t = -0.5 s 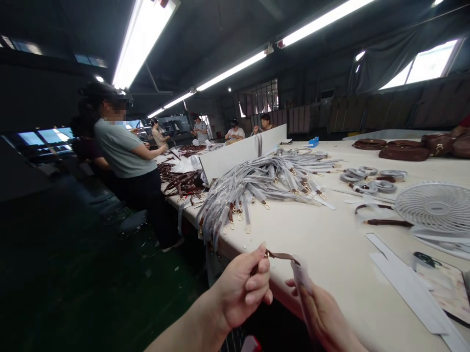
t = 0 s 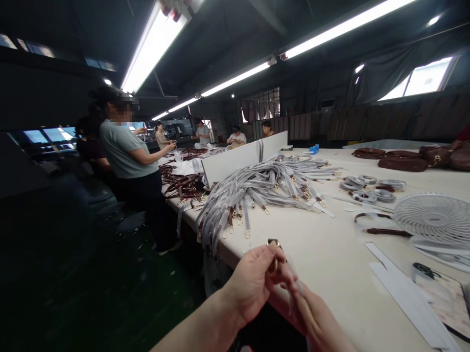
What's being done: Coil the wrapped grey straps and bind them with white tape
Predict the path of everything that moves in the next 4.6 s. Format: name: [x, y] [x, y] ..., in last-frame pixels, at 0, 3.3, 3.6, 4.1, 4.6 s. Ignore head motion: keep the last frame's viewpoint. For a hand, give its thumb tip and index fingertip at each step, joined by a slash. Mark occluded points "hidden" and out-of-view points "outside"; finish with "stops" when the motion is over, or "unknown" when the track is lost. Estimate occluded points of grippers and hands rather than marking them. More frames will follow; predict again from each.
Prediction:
grey wrapped strap with gold clasps: [286, 274] [273, 285] [289, 314] [293, 287] [298, 305]
left hand: [274, 241]/[285, 259] [287, 313]/[274, 297] [288, 301]/[277, 341] [283, 255]/[296, 287] [274, 265]/[294, 288]
right hand: [292, 290]/[277, 287] [312, 326]/[310, 323] [313, 309]/[308, 312] [301, 286]/[287, 293] [305, 305]/[294, 302]

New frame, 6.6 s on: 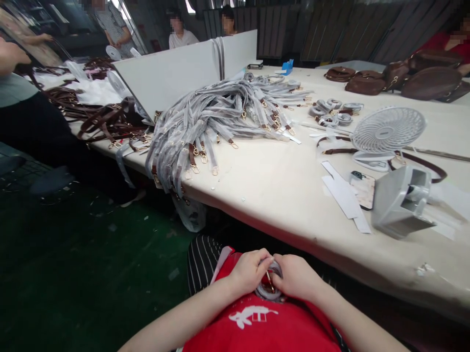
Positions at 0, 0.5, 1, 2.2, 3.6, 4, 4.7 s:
grey wrapped strap with gold clasps: [269, 281] [273, 282] [281, 277] [275, 288] [277, 282] [277, 282] [276, 287]
white paper strip: hidden hidden [340, 183] [300, 213] [280, 280] [283, 277] [283, 266]
left hand: [272, 258]/[273, 266] [275, 271]/[279, 268] [278, 260]/[280, 270] [278, 262]/[282, 268] [277, 255]/[282, 261] [276, 256]/[281, 261] [275, 256]/[280, 269]
right hand: [276, 271]/[276, 272] [285, 268]/[285, 256] [339, 199]/[338, 198] [313, 219]/[323, 230] [287, 279]/[295, 284] [296, 271]/[302, 280] [275, 269]/[279, 270]

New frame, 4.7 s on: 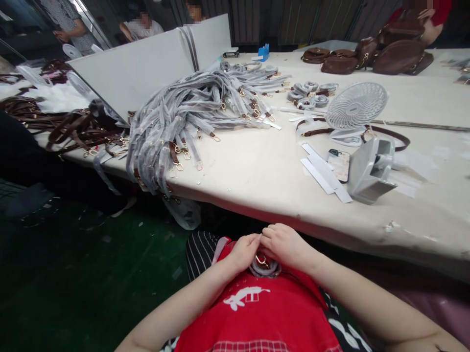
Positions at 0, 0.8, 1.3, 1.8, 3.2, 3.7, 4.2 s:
grey wrapped strap with gold clasps: [264, 263] [269, 263] [268, 259] [273, 259] [274, 225] [279, 226] [283, 226]
white paper strip: [269, 244] [269, 234] [267, 232] [270, 233] [273, 231] [277, 233] [281, 234]
left hand: [262, 236]/[268, 247] [270, 240]/[268, 252] [267, 235]/[269, 247] [269, 242]/[266, 235] [276, 228]/[270, 221] unknown
right hand: [263, 248]/[267, 248] [270, 219]/[272, 232] [266, 230]/[264, 237] [269, 237]/[277, 245] [324, 207]/[317, 196] [387, 180]/[379, 185] [353, 198]/[342, 205]

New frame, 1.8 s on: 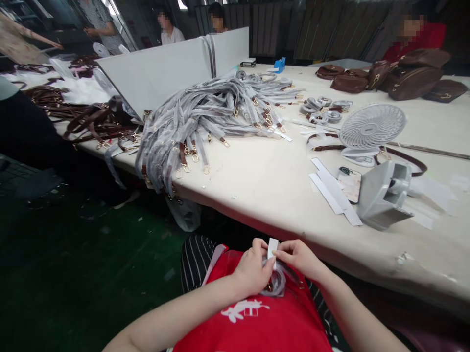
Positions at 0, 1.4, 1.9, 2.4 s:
grey wrapped strap with gold clasps: [274, 279] [278, 242] [283, 243] [288, 245]
white paper strip: [272, 249] [276, 248] [281, 251] [285, 253]
left hand: [271, 259]/[268, 250] [281, 246]/[274, 236] unknown
right hand: [272, 254]/[279, 264] [334, 229]/[326, 217] [404, 209]/[393, 212] [365, 223]/[351, 228]

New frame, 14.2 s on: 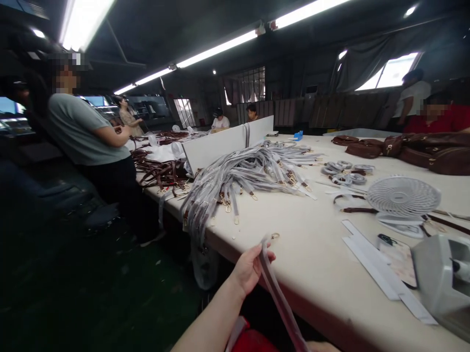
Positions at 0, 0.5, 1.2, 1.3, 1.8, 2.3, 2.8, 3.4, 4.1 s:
grey wrapped strap with gold clasps: [278, 291] [299, 302] [312, 315] [315, 321] [304, 322] [294, 324] [309, 291] [267, 194] [238, 219]
left hand: [262, 245]/[269, 245] [280, 260]/[298, 270] [275, 265]/[287, 282] [275, 279]/[284, 291] [215, 224]/[205, 217] [273, 273]/[284, 290] [272, 282]/[253, 295] [187, 207]/[223, 214] [186, 203]/[205, 213]

